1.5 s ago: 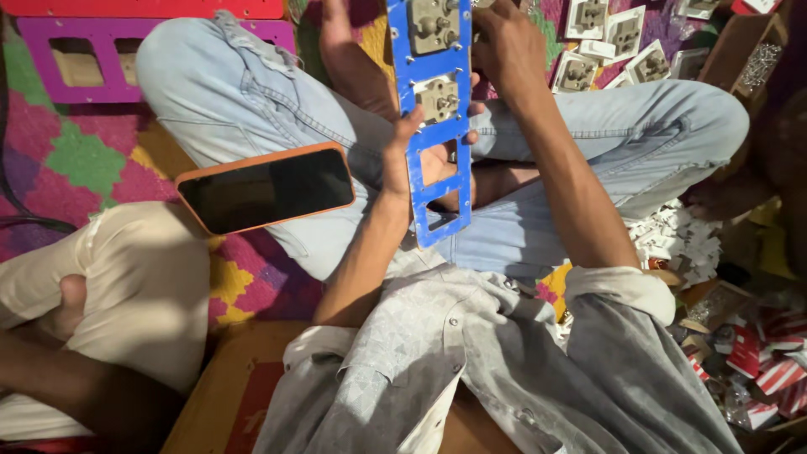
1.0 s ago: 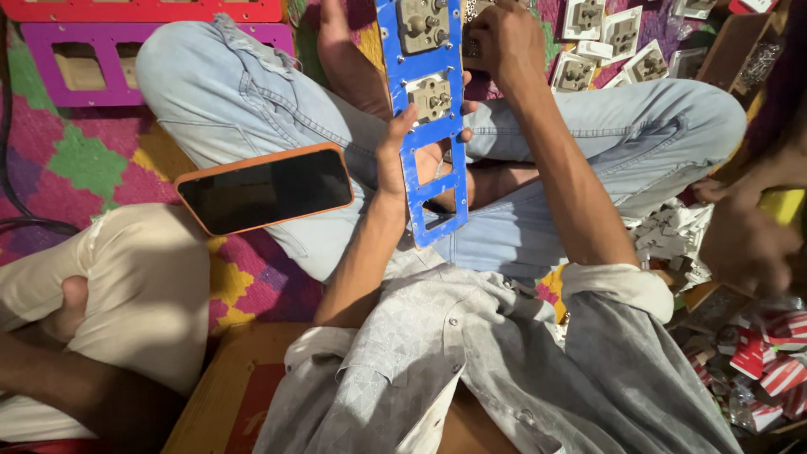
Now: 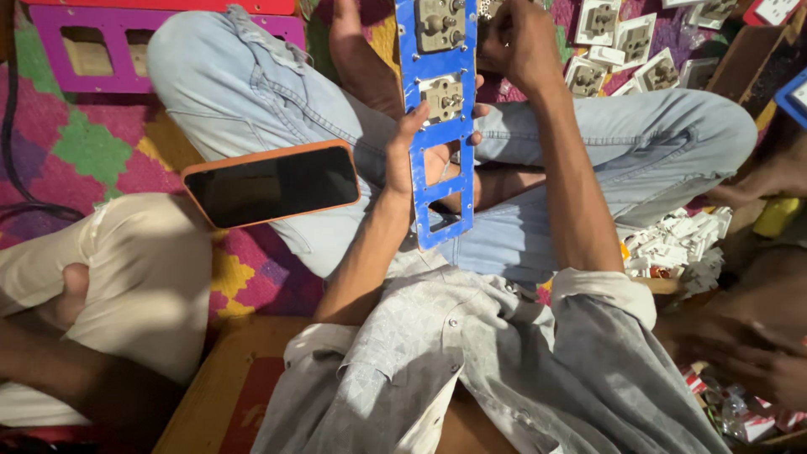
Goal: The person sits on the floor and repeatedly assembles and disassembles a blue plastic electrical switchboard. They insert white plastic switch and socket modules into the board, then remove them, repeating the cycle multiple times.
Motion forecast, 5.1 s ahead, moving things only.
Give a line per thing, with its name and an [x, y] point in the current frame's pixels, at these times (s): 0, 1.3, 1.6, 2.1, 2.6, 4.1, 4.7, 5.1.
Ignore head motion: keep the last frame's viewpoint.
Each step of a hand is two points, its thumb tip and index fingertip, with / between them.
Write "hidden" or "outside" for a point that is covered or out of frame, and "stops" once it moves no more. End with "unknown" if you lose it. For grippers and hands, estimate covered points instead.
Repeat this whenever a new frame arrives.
blue switchboard plate with fitted modules: [441, 102] [415, 81] [412, 88] [387, 88] [381, 90] [326, 76] [238, 91] [211, 110]
left hand: [419, 104]/[460, 73] [391, 77]/[432, 68] [388, 84]/[428, 75] [355, 84]/[398, 71] [353, 88]/[392, 72] [319, 102]/[336, 51] [242, 135]/[240, 38] [216, 151]/[246, 59]
right hand: [493, 32]/[502, 26] [440, 60]/[443, 42] [440, 73]/[440, 61] [418, 87]/[421, 55] [409, 84]/[414, 61] [348, 48]/[350, 36] [258, 63]/[240, 40] [211, 66]/[203, 38]

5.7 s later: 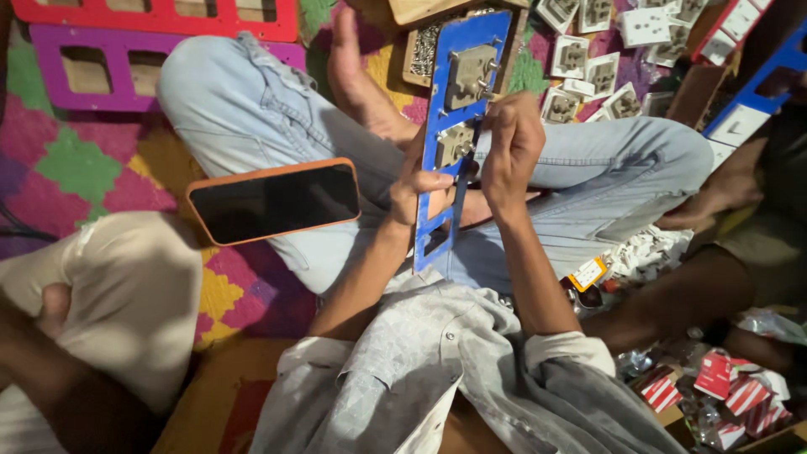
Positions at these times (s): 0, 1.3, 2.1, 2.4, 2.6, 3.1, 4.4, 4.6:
blue switchboard plate with fitted modules: [454, 143] [450, 102] [468, 94] [465, 90] [467, 90] [471, 91] [479, 93] [475, 97]
left hand: [439, 178]/[459, 112] [420, 125]/[467, 81] [453, 147]/[467, 55] [451, 143]/[461, 49] [457, 148]/[467, 49] [455, 145]/[463, 55] [461, 147]/[482, 61] [456, 143]/[479, 59]
right hand: [496, 107]/[490, 123] [485, 85]/[495, 78] [500, 72]/[511, 62] [511, 66]/[519, 55] [498, 65]/[507, 61] [517, 75]/[518, 60] [512, 65]/[525, 47] [522, 66]/[523, 53]

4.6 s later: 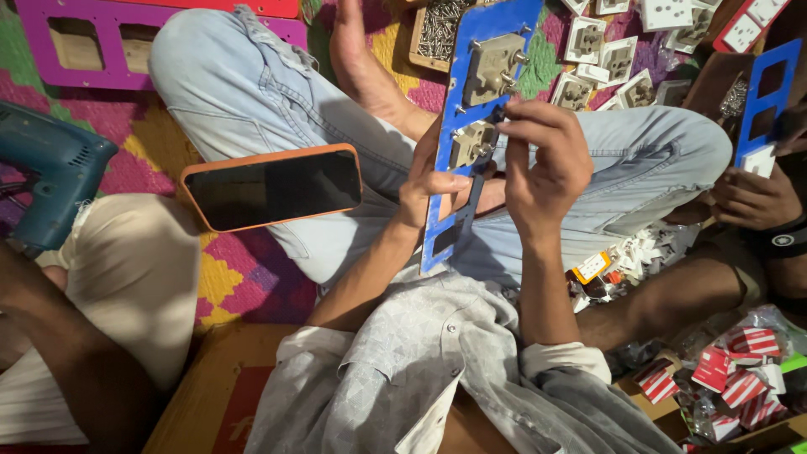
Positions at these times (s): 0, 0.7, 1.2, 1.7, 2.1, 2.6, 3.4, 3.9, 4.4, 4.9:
blue switchboard plate with fitted modules: [470, 139] [467, 136] [470, 137] [472, 142] [484, 165] [483, 164] [478, 163] [516, 192] [513, 206] [493, 149]
left hand: [452, 180]/[476, 103] [450, 178]/[468, 101] [452, 177]/[472, 98] [456, 181]/[477, 125] [468, 198]/[490, 130] [457, 200]/[487, 134] [453, 204]/[485, 131] [522, 224]/[529, 164] [511, 221]/[531, 181] [489, 183]/[519, 113]
right hand: [510, 123]/[509, 117] [509, 121]/[516, 105] [505, 123]/[509, 110] [499, 122]/[509, 116] [513, 149]/[521, 145] [513, 156]/[530, 140] [525, 158]/[535, 143] [546, 190]/[563, 183] [580, 204]/[587, 194] [558, 22]/[559, 11]

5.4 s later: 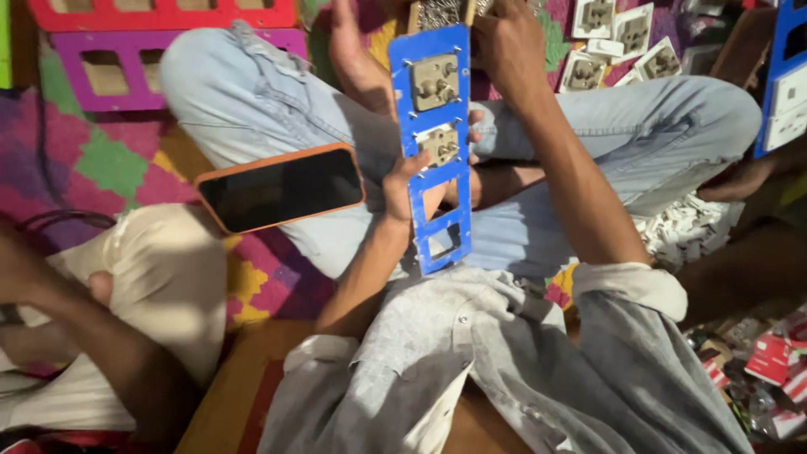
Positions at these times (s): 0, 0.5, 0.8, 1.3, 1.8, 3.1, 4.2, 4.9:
blue switchboard plate with fitted modules: [438, 148] [425, 127] [426, 131] [444, 103] [444, 102] [437, 107] [473, 83] [457, 35]
left hand: [420, 154]/[455, 116] [408, 112]/[433, 78] [411, 116]/[444, 93] [427, 98]/[449, 73] [427, 102]/[447, 74] [413, 104]/[441, 82] [429, 123]/[423, 57] [437, 126]/[452, 30]
right hand: [481, 37]/[477, 28] outside [489, 82]/[494, 71] [474, 79]/[481, 61] [464, 80]/[467, 61] [462, 99]/[467, 80] [485, 138]/[489, 91] [499, 140]/[515, 101]

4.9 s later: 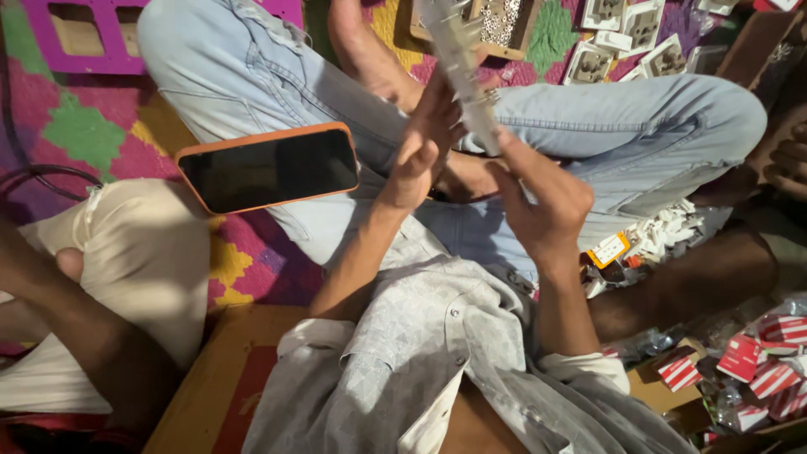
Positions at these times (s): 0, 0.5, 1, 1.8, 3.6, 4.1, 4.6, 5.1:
blue switchboard plate with fitted modules: [456, 63] [440, 115] [437, 119] [480, 88] [494, 115] [503, 112] [518, 78] [507, 99]
left hand: [431, 154]/[451, 54] [369, 135]/[455, 62] [364, 141]/[450, 65] [446, 127]/[418, 57] [480, 125]/[482, 108] [492, 123]/[493, 107] [507, 99]/[517, 85] [500, 117]/[501, 98]
right hand: [491, 165]/[509, 133] [445, 176]/[497, 169] [507, 170]/[528, 163] [527, 129]/[529, 100] outside unknown

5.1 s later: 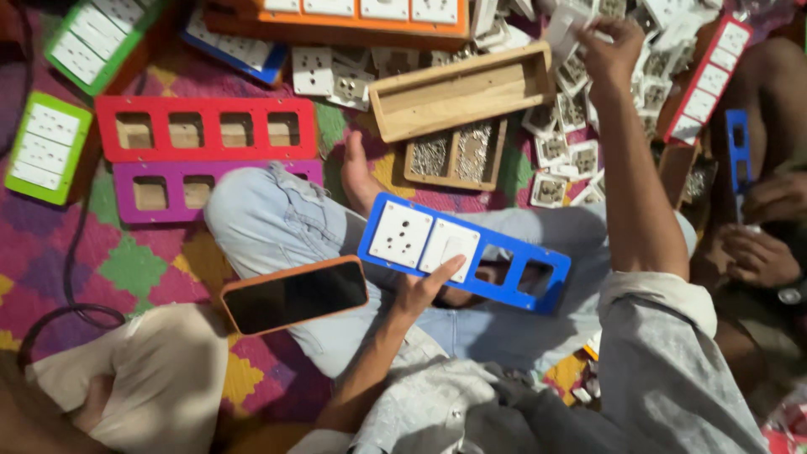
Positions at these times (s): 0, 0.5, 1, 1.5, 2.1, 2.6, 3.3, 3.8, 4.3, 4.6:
blue switchboard plate with fitted modules: [463, 255] [476, 297] [493, 302] [489, 307] [496, 312] [504, 322] [497, 314] stops
white switch module: [566, 28] [621, 225] [551, 313] [532, 321] [535, 323] [538, 337] [536, 353] [529, 320] [530, 350] [535, 342]
left hand: [460, 268]/[458, 254] [472, 321]/[477, 313] [497, 334]/[485, 311] [499, 343]/[489, 314] [498, 347]/[494, 321] [503, 355]/[499, 325] [498, 349]/[489, 322] [497, 355]/[490, 331] [498, 360]/[487, 328] [490, 349]/[497, 340]
right hand: [577, 17]/[588, 21] [635, 249]/[661, 217] [564, 325]/[590, 293] [526, 341]/[570, 305] [514, 340]/[553, 308] [536, 348]/[549, 314] [539, 360]/[566, 350] [549, 346]/[557, 343] [530, 374]/[544, 327] [524, 368]/[556, 324]

